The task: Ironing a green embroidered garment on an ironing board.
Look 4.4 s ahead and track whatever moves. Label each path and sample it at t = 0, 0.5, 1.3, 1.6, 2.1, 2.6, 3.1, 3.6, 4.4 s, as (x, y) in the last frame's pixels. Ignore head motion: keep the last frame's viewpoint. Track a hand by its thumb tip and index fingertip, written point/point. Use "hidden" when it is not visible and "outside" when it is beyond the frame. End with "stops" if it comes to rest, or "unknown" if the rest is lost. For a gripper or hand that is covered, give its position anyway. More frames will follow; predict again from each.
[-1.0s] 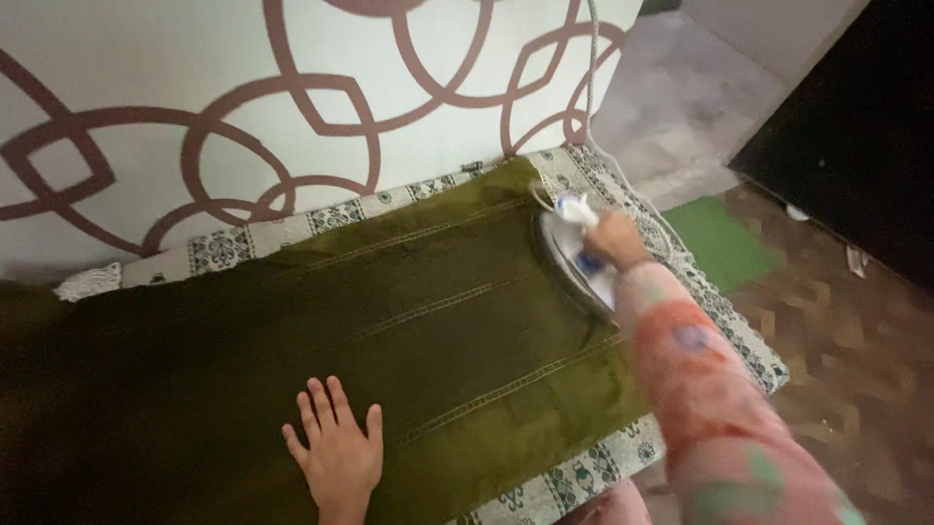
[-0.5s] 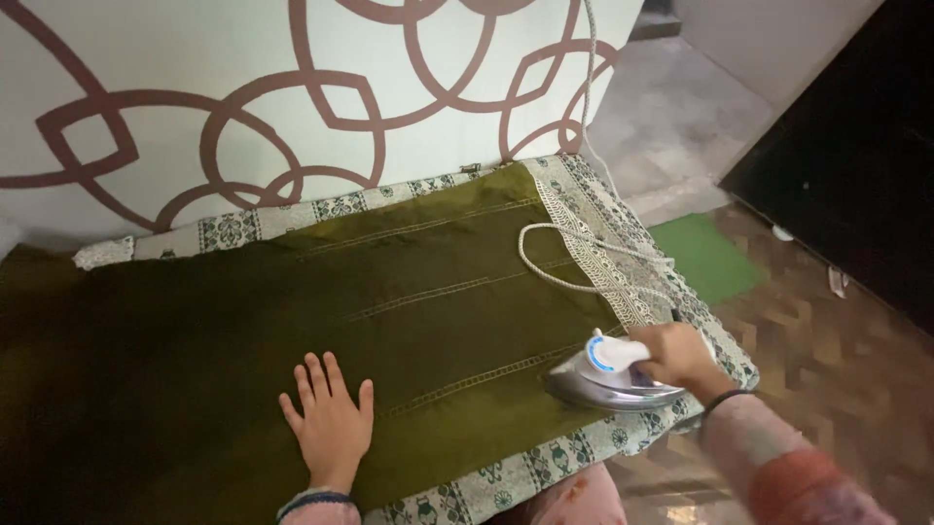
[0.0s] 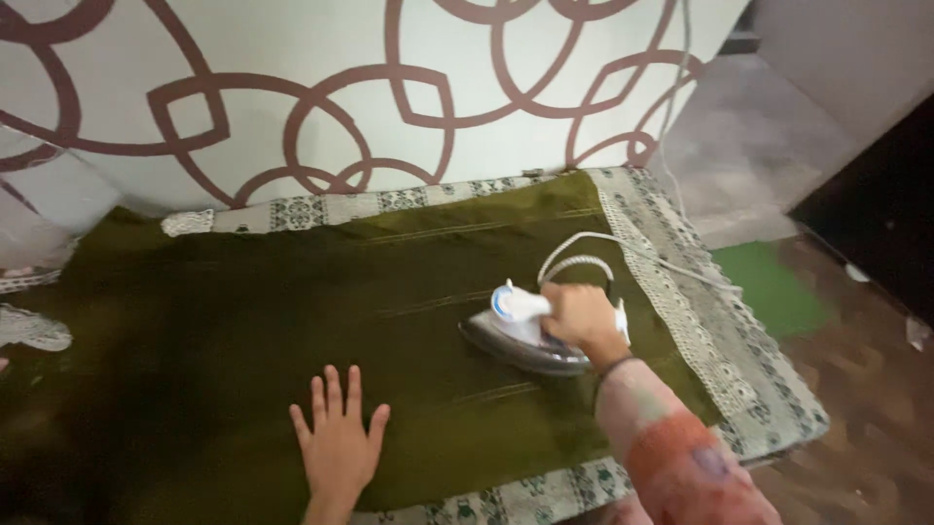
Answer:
white and blue electric iron: (537, 331) (494, 306) (536, 299) (514, 282) (453, 269) (435, 250) (405, 245) (425, 223) (363, 258)
green embroidered garment: (358, 350) (358, 350) (402, 355) (406, 375) (396, 374) (392, 374) (366, 356) (345, 313) (297, 279)
left hand: (383, 402)/(347, 367) (377, 408)/(342, 372) (413, 215)/(402, 210) (403, 219)/(394, 220) (390, 233)/(384, 233) (352, 258)/(345, 266) (316, 253)/(306, 253) (218, 232)/(208, 224) (210, 230)/(208, 221)
right hand: (542, 318)/(551, 304) (500, 291)/(503, 286) (541, 298)/(541, 287) (515, 293)/(514, 275) (453, 272)/(456, 262) (437, 245)/(435, 235) (415, 248)/(408, 229) (450, 227)/(429, 222) (376, 263)/(367, 247)

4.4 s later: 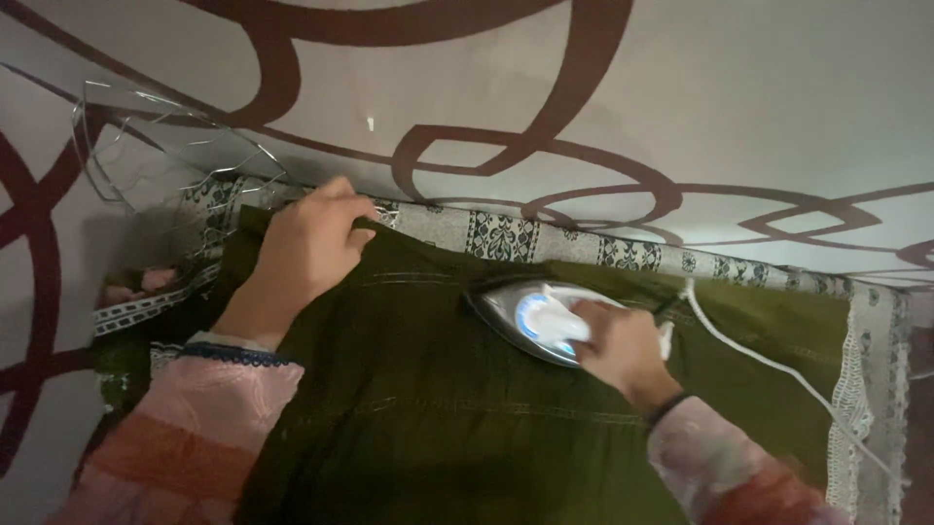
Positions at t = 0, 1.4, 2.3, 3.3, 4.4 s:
white and blue electric iron: (558, 324) (446, 290) (524, 438) (445, 485) (424, 389)
green embroidered garment: (482, 408) (433, 503) (433, 503) (433, 503) (359, 505)
left hand: (369, 236)/(370, 216) (322, 450)/(282, 405) (333, 450)/(298, 401) (333, 457)/(299, 410) (120, 487)/(114, 465)
right hand: (575, 344)/(571, 311) (456, 297)/(454, 269) (528, 454)/(531, 421) (423, 493)/(431, 484) (399, 360)/(415, 380)

